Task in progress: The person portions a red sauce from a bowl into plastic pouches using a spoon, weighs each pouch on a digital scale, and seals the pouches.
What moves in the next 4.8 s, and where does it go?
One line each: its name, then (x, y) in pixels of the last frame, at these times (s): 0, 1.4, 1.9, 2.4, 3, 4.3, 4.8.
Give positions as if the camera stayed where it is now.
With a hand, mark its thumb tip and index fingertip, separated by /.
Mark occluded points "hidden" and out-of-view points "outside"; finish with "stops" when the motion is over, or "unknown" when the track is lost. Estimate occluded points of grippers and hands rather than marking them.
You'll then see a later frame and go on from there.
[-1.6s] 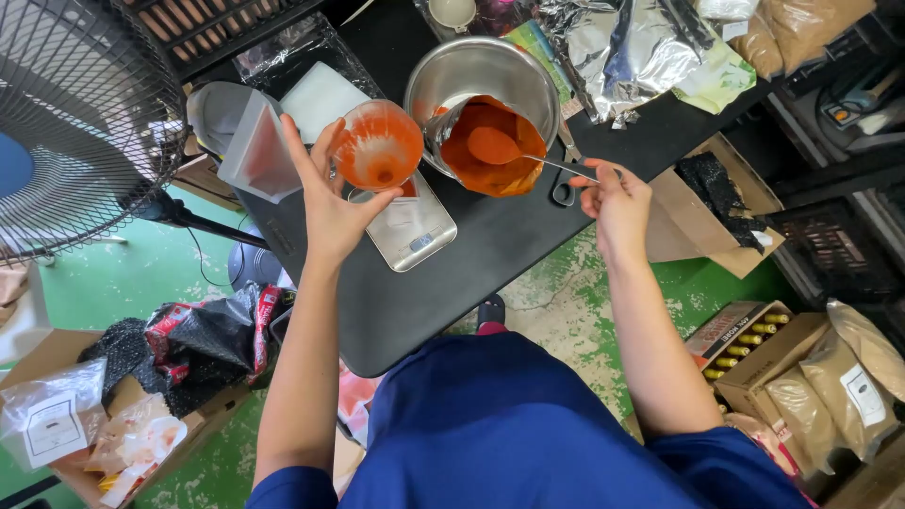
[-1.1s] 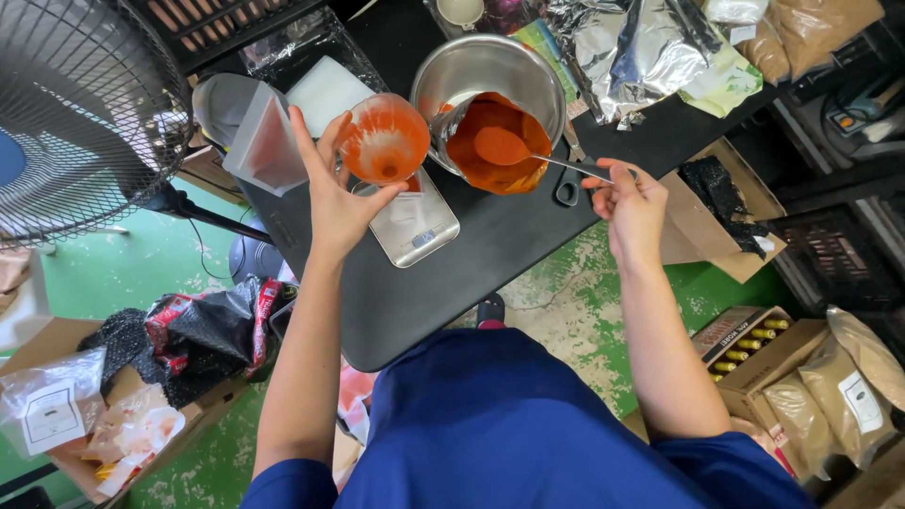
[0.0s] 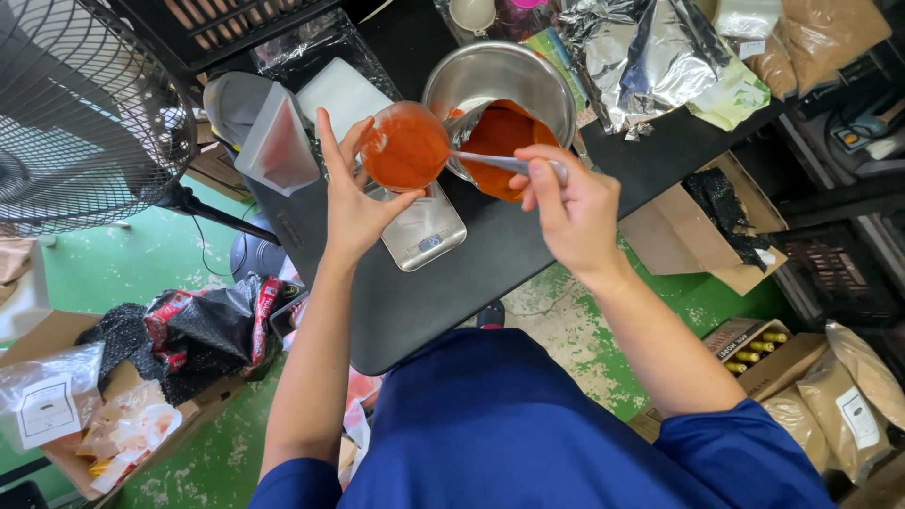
long metal spoon: (478, 158) (477, 150) (449, 174) (544, 151) (520, 154) (479, 165) (486, 159)
right hand: (535, 162)/(513, 158) (545, 150)/(524, 148) (489, 207)/(477, 193) (583, 145)/(568, 146) (567, 151)/(552, 150) (538, 176)/(515, 171) (556, 166)/(533, 159)

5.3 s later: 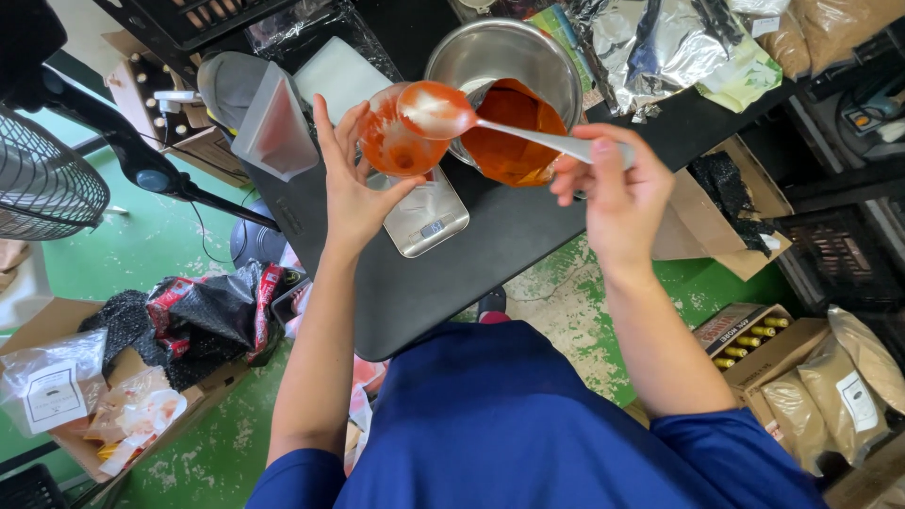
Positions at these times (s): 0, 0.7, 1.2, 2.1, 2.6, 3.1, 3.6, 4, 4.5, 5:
orange-stained plastic funnel: (402, 133) (378, 49) (451, 63) (485, 66) stops
long metal spoon: (509, 130) (532, 171) (532, 171) (440, 151) (451, 156) (524, 148) (583, 151) (580, 141) stops
translucent zip pouch: (419, 194) (419, 194) (419, 194) (415, 173) (420, 174) (413, 170) (402, 167) stops
left hand: (425, 179)/(305, 101) (378, 110)/(267, 5) (441, 106)/(419, 10) (399, 164)/(388, 178) (409, 167)/(400, 179) (394, 162)/(394, 172) (378, 153)/(373, 187) (370, 139)/(371, 175) (374, 142)/(375, 175) (377, 141)/(378, 190)
right hand: (600, 138)/(576, 130) (560, 199)/(548, 190) (570, 197)/(558, 186) (457, 114)/(461, 124) (480, 131)/(473, 139) (609, 125)/(579, 135) (667, 149)/(644, 152) (648, 150)/(629, 147) (636, 152)/(617, 148) (639, 158)/(619, 153)

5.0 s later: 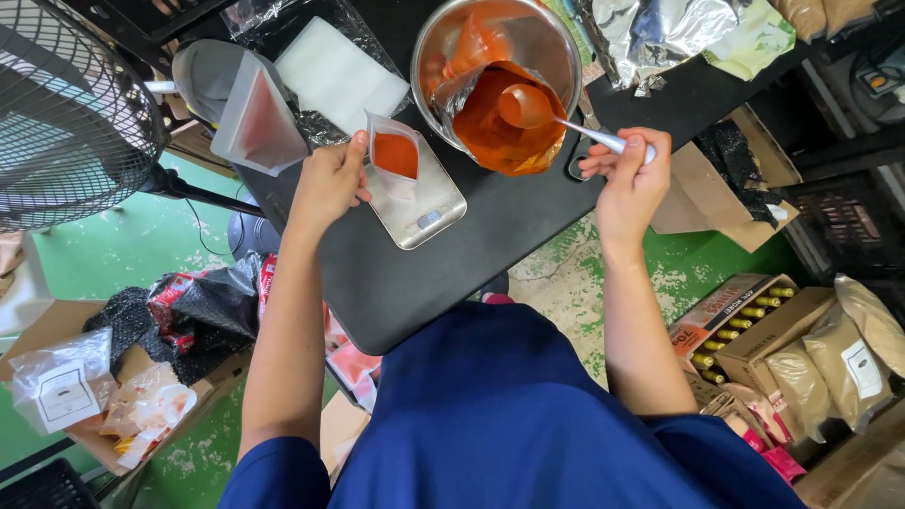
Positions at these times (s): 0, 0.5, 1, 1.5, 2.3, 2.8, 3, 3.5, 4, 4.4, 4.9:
long metal spoon: (574, 126) (535, 144) (497, 154) (564, 144) (527, 132) (500, 156) (462, 159) (480, 161) (551, 137) (517, 151) (514, 145)
translucent zip pouch: (393, 156) (412, 153) (407, 157) (399, 158) (399, 158) (418, 156) (427, 158) (423, 158) (398, 155) stops
left hand: (365, 133)/(369, 184) (393, 154)/(398, 183) (388, 157)/(393, 188) (350, 137)/(360, 188) (349, 130)/(364, 165) (405, 150)/(399, 170) (413, 152)/(407, 170) (405, 152)/(395, 172) (372, 138)/(370, 177) (353, 145)/(358, 155) (360, 161)/(364, 159)
right hand: (642, 140)/(621, 135) (629, 151)/(604, 148) (569, 176)/(549, 174) (625, 160)/(610, 153) (557, 149)/(543, 139) (549, 154)/(531, 158) (480, 162)/(473, 168) (527, 155)/(510, 164) (586, 149)/(577, 143) (534, 166)/(525, 154) (508, 173)/(505, 157)

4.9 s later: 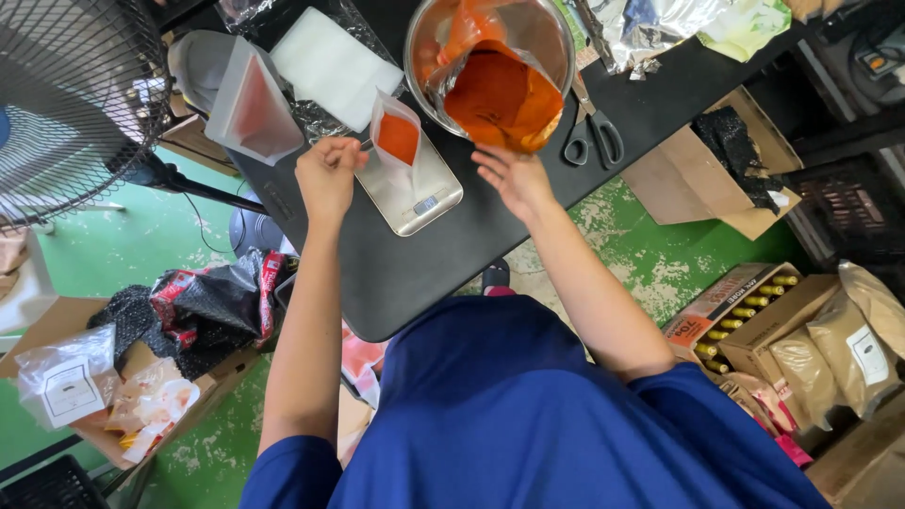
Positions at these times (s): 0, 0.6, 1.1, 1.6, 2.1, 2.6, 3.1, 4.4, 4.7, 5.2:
long metal spoon: (505, 133) (505, 133) (505, 133) (552, 92) (558, 69) (548, 85) (616, 103) (610, 98) (547, 102) (550, 114)
open foil bag with red contents: (501, 99) (500, 101) (534, 83) stops
left hand: (355, 144)/(359, 142) (376, 110)/(387, 103) (360, 154)/(368, 153) (350, 174)/(332, 156) (335, 175)/(313, 153) (334, 162)/(324, 136) (395, 139)/(388, 123) (354, 146)/(337, 121) (334, 146)/(342, 155) (379, 138)/(379, 135)
right hand: (504, 157)/(501, 141) (519, 145)/(517, 135) (617, 103)/(636, 93) (524, 117)/(518, 110) (580, 71)/(576, 73) (602, 86)/(594, 76) (708, 101)/(689, 95) (689, 90)/(680, 83) (577, 113)/(589, 84) (452, 127)/(455, 130)

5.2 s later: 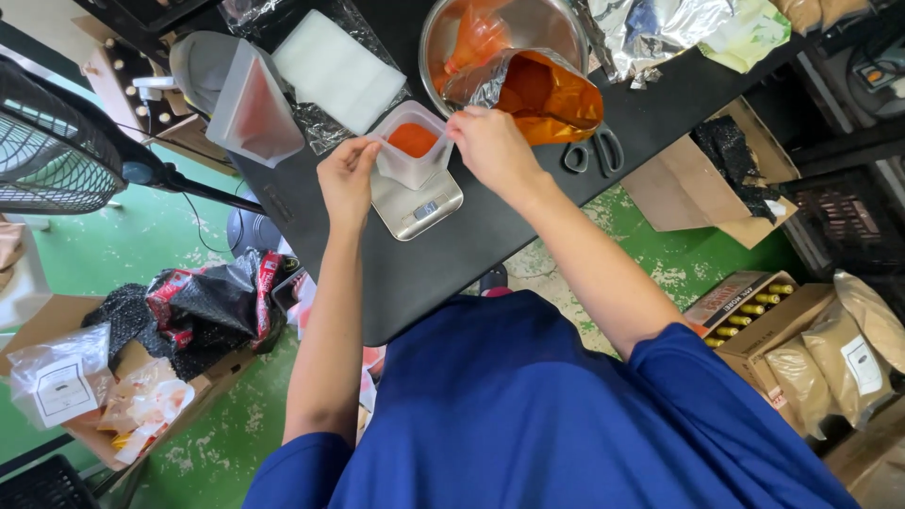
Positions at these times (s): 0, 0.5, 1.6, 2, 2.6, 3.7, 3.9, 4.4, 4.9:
open foil bag with red contents: (540, 98) (537, 80) (545, 103) stops
translucent zip pouch: (412, 144) (397, 137) (394, 153) (393, 163) (410, 178) (273, 144) stops
translucent zip pouch: hidden hidden hidden hidden hidden hidden (339, 65) (341, 76) (425, 53)
left hand: (378, 143)/(378, 139) (363, 147)/(361, 141) (312, 158)/(338, 144) (378, 154)/(384, 151) (375, 134)/(387, 151) (328, 152)/(331, 153) (367, 105)/(368, 101) (352, 102)/(356, 101) (446, 103)/(451, 104)
right hand: (451, 133)/(454, 136) (497, 113)/(502, 119) (393, 171)/(383, 103) (370, 145)/(384, 152) (406, 130)/(412, 134) (474, 186)/(489, 198) (469, 207)/(490, 229) (467, 198)/(473, 215) (448, 90)/(439, 107)

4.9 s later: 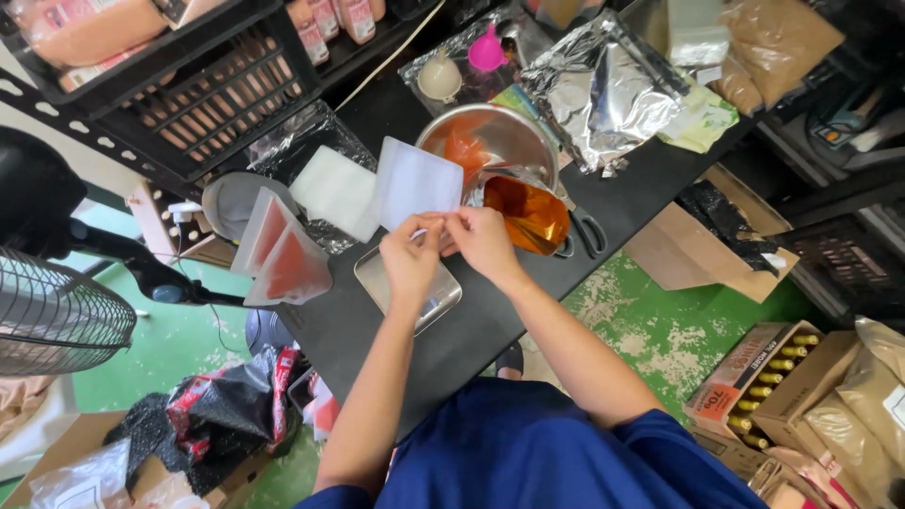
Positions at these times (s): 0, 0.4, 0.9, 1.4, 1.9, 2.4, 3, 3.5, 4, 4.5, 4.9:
translucent zip pouch: (417, 188) (447, 167) (568, 157) (572, 232) (594, 402) (624, 358) (559, 205) (568, 208) (562, 207) (549, 202) (552, 199)
left hand: (439, 224)/(443, 225) (475, 214)/(480, 215) (569, 178)/(565, 182) (550, 224)/(555, 214) (514, 319)/(517, 303) (471, 244)/(511, 245) (490, 195)/(482, 191) (486, 182)/(497, 185) (493, 189)/(502, 192) (467, 187)/(469, 183) (479, 184)/(487, 188)
right hand: (439, 214)/(433, 228) (481, 203)/(471, 211) (552, 199)/(559, 198) (620, 275)/(613, 285) (443, 469)/(466, 413) (683, 420)/(574, 346) (602, 231)/(606, 186) (616, 242)/(612, 197) (602, 236)/(595, 195) (592, 233)/(588, 191) (589, 229)/(586, 186)

